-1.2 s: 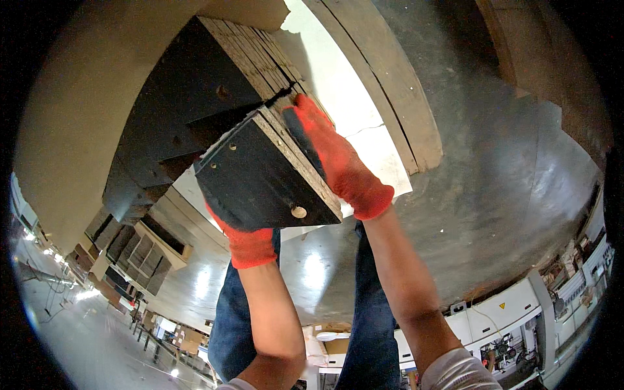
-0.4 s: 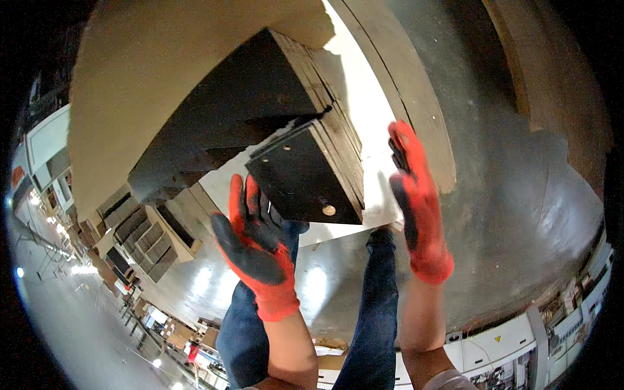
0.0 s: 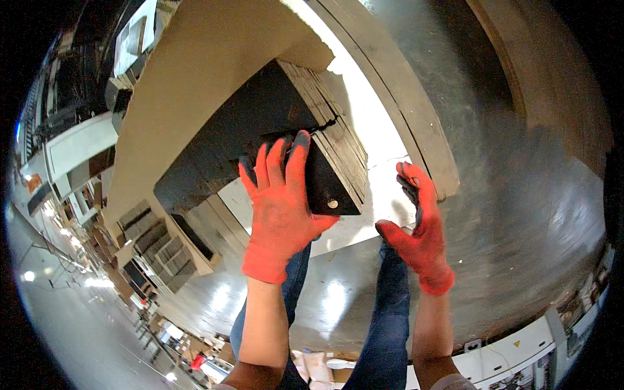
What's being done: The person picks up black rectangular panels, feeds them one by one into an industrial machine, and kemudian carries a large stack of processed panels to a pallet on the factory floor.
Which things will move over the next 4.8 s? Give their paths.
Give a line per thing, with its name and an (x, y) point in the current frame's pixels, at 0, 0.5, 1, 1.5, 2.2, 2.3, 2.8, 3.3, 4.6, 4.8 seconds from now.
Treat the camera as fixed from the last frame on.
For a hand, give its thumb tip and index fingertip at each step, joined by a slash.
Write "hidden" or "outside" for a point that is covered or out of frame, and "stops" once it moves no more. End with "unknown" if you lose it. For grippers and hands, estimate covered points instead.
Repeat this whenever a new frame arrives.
small bunch of black panels: (314, 180) (295, 178) (313, 183) (312, 179) (317, 178) (318, 178) (287, 169) (282, 147) stops
tall stack of black panels: (345, 168) (345, 168) (345, 168) (345, 168) (345, 168) (345, 168) (345, 168) (345, 168) (321, 168) (323, 164)
left hand: (330, 218)/(292, 136) (300, 214)/(262, 141) (321, 222)/(289, 147) (319, 219)/(286, 146) (320, 219)/(286, 142) (323, 219)/(290, 141) (282, 206)/(255, 135) (282, 178)/(266, 107) (291, 157)/(300, 148) (288, 157)/(298, 148)
right hand: (379, 224)/(404, 166) (389, 241)/(417, 198) (383, 238)/(408, 196) (385, 238)/(408, 198) (375, 219)/(389, 184) (372, 213)/(379, 178) (350, 224)/(357, 181) (375, 196)/(384, 161) (381, 151)/(368, 148) (386, 153)/(369, 141)

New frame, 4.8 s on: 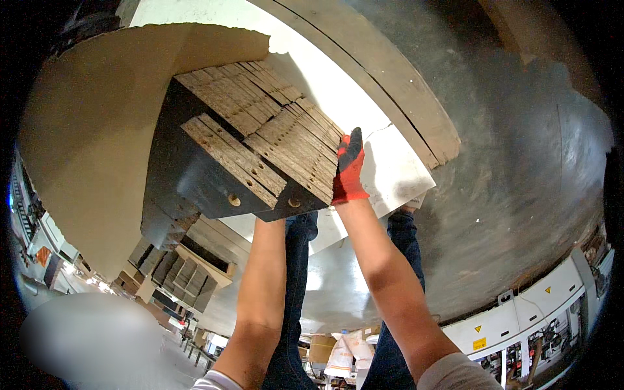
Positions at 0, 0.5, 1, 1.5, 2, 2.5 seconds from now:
tall stack of black panels: (294, 161) (301, 160) (311, 164) (314, 161) (329, 164) (323, 147)
left hand: (258, 162)/(267, 147) (261, 161)/(271, 145) (265, 167)/(277, 150) (265, 164)/(278, 146) (269, 154)/(282, 134) (264, 193)/(283, 176)
right hand: (363, 129)/(338, 121) (324, 136)/(317, 114) (366, 130)/(355, 129) (341, 121)/(339, 113) (319, 105)/(315, 97) (382, 185)/(371, 170)

